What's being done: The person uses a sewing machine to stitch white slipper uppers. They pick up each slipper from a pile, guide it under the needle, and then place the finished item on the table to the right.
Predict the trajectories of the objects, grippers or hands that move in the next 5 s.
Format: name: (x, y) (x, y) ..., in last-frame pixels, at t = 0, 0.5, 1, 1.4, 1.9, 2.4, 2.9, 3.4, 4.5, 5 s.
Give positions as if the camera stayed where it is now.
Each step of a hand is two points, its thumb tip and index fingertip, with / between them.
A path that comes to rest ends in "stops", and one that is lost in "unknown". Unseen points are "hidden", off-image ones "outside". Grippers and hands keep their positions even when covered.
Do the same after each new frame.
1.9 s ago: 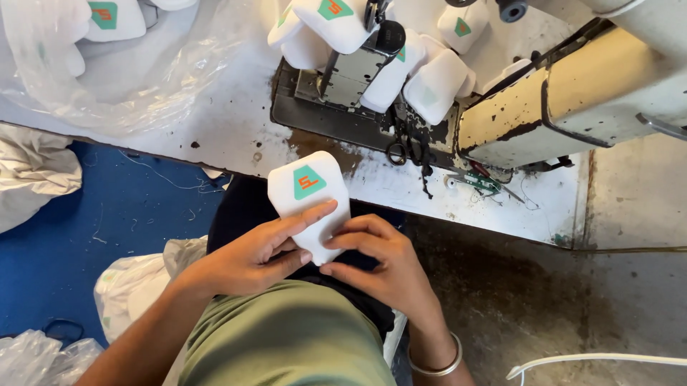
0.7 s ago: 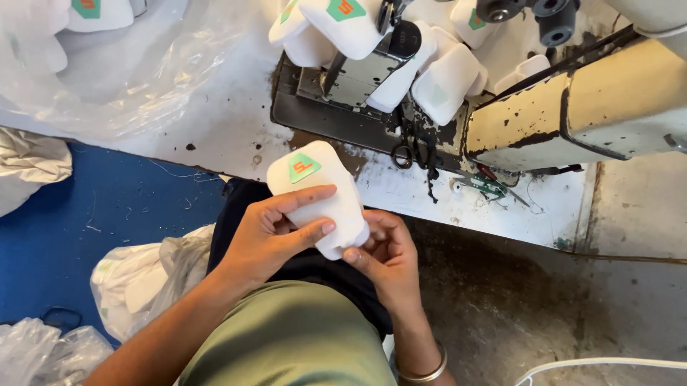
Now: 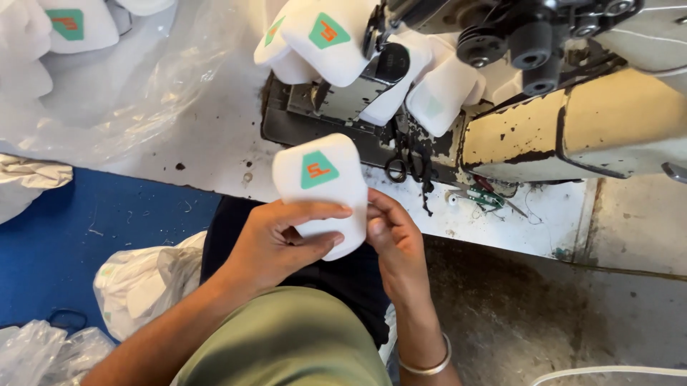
white slipper upper with green logo: (322, 195) (332, 112) (317, 52) (316, 33) outside (294, 22) (310, 49) (323, 11) (336, 7) (336, 7)
clear plastic bag of slipper uppers: (97, 70) (97, 70) (97, 70) (97, 70) (97, 70) (97, 70) (97, 70) (97, 70) hidden (118, 11)
left hand: (334, 240)/(344, 212) (370, 139)/(366, 68) (348, 75)/outside (330, 60)/outside (338, 21)/outside (285, 4)/outside (328, 59)/(323, 32) (328, 9)/outside unknown
right hand: (373, 218)/(365, 192) (375, 98)/(376, 88) unknown

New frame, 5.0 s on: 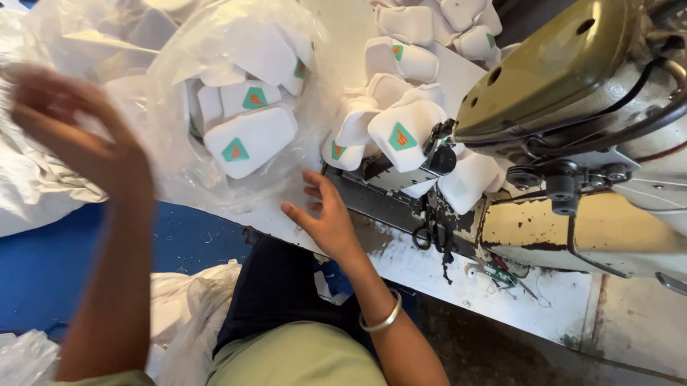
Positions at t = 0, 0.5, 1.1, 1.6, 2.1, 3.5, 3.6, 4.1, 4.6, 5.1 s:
white slipper upper with green logo: (251, 140) (270, 144) (306, 225) (371, 245) (333, 179) (334, 191) (333, 189) (331, 195) (365, 247) (392, 232)
white slipper upper with green logo: hidden hidden hidden hidden hidden (356, 203) (356, 202) (357, 210) (322, 185) (322, 185)
left hand: (88, 99)/(57, 82) (262, 167)/(248, 136) (293, 225)/(279, 204) (375, 241)/(362, 190) (335, 181)/(329, 154) (339, 191)/(344, 177) (338, 190)/(343, 176) (329, 198)/(335, 182) (373, 263)/(378, 237) (415, 277)/(425, 234)
right hand: (285, 208)/(305, 173) (403, 213)/(411, 202) (439, 178)/(448, 162) (395, 263)/(388, 249) (469, 155)/(473, 158) (476, 157)/(482, 154) (476, 156)/(483, 152) (495, 195)/(509, 186) (396, 264)/(395, 245) (431, 241)/(432, 224)

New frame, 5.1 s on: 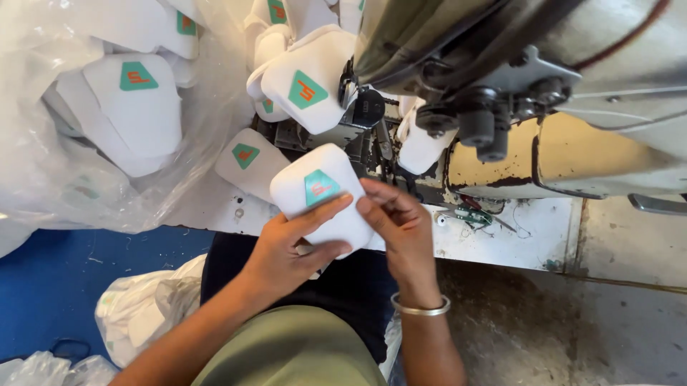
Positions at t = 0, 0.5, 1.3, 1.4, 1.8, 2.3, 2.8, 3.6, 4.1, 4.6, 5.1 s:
white slipper upper with green logo: (324, 202) (307, 122) (312, 82) (312, 75) (279, 92) (302, 120) (306, 85) (326, 75) stops
white slipper upper with green logo: (250, 165) (250, 165) (250, 165) (250, 165) (250, 165) (250, 165) (250, 165) (290, 216) (315, 246) (318, 136) (306, 105)
left hand: (347, 252)/(349, 201) (324, 154)/(320, 82) (310, 106)/(337, 38) (309, 97)/(338, 31) (293, 96)/(273, 60) (322, 153)/(315, 124) (315, 79)/(317, 51) (286, 220)/(259, 186) (327, 274)/(336, 240) (355, 178)/(335, 112) (328, 149)/(325, 79)
right hand: (364, 206)/(365, 185) (446, 139)/(489, 128) (343, 114)/(361, 132) (345, 109)/(366, 131) (339, 106)/(365, 126) (344, 113)/(370, 130) (598, 180)/(630, 198) (305, 239)/(321, 207) (351, 248)/(344, 234) (365, 128)/(389, 132) (549, 180)/(582, 188)

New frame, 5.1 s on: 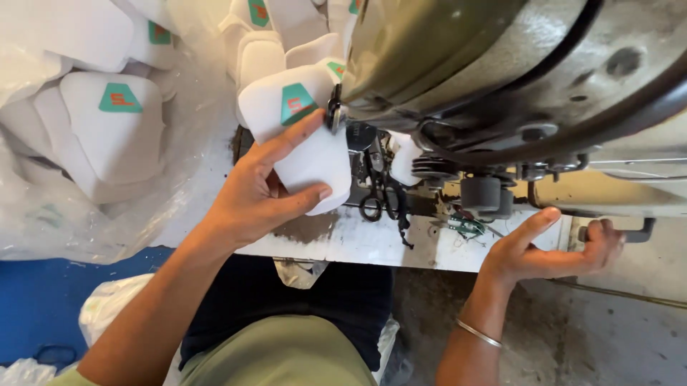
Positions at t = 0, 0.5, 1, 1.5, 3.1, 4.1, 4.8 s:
white slipper upper with green logo: (301, 137) (305, 110) (276, 121) (301, 139) (295, 76) stops
white slipper upper with green logo: (114, 127) (114, 127) (114, 127) (114, 127) (307, 272) (300, 144) (306, 119)
left hand: (325, 190)/(320, 115) (308, 159)/(328, 80) (292, 152)/(270, 111) (322, 192)/(311, 157) (295, 302)/(301, 266) (323, 206)/(320, 129) (303, 164)/(329, 94)
right hand: (558, 210)/(594, 221) (337, 154)/(359, 175) (343, 153)/(368, 177) (346, 165)/(369, 176) (340, 285)/(330, 263) unknown

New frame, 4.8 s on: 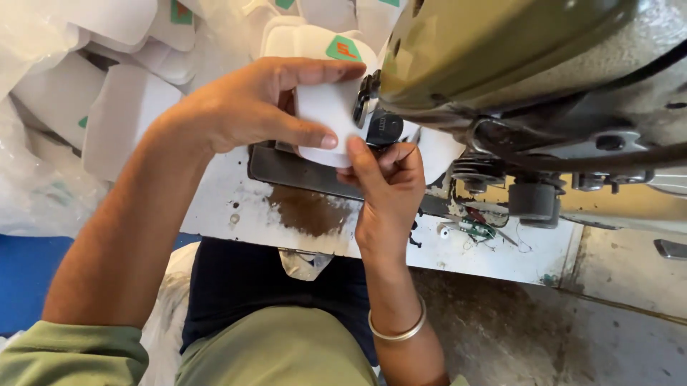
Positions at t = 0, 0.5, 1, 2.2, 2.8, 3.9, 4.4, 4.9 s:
white slipper upper with green logo: (331, 96) (289, 98) (311, 133) (224, 97) stops
white slipper upper with green logo: (127, 120) (127, 120) (127, 120) (201, 166) (302, 261) (317, 132) (316, 121) (314, 82)
left hand: (330, 142)/(359, 69) (304, 135)/(285, 88) (332, 188)/(328, 160) (185, 215)/(169, 189) (294, 295)/(313, 266) (329, 191)/(335, 106) (310, 179)/(336, 93) (311, 131)/(338, 52)
right hand: (363, 144)/(382, 161) (353, 139)/(379, 157) (362, 143)/(388, 160) (346, 232)/(336, 221) (336, 268)/(316, 255) (593, 200)/(641, 220) (489, 217)/(490, 191) (351, 139)/(374, 165)

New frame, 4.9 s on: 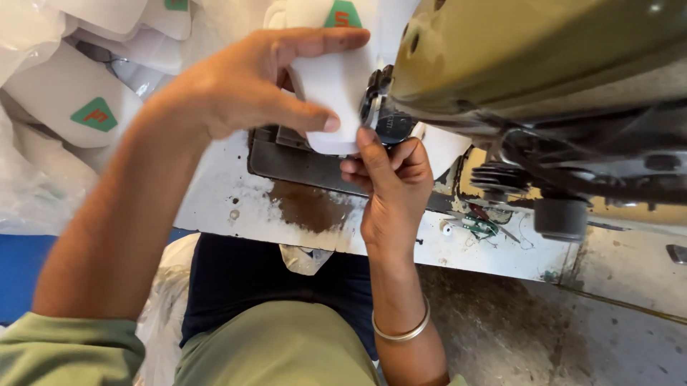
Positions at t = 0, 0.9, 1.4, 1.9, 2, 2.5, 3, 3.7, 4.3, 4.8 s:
white slipper upper with green logo: (331, 75) (325, 120) (342, 88) (336, 99) (336, 99) (336, 99) (336, 99) (336, 99) hidden hidden
white slipper upper with green logo: (73, 96) (73, 96) (73, 96) (70, 133) (159, 158) (305, 263) (333, 185) (338, 114) (340, 77) (310, 88)
left hand: (330, 128)/(360, 44) (344, 175)/(334, 128) (311, 123)/(316, 86) (128, 158)/(28, 136) (158, 205)/(82, 160) (304, 291)/(315, 265) (374, 245)/(366, 184) (368, 188)/(370, 104) (356, 138)/(374, 58) (306, 105)/(282, 59)
right hand: (370, 137)/(392, 165) (387, 152)/(411, 165) (597, 232)/(617, 246) (371, 230)/(396, 217) (316, 254)/(340, 226) (340, 268)/(332, 255) (384, 190)/(383, 167) (611, 217)/(627, 233) (381, 139)/(400, 166) (380, 136)/(403, 160)

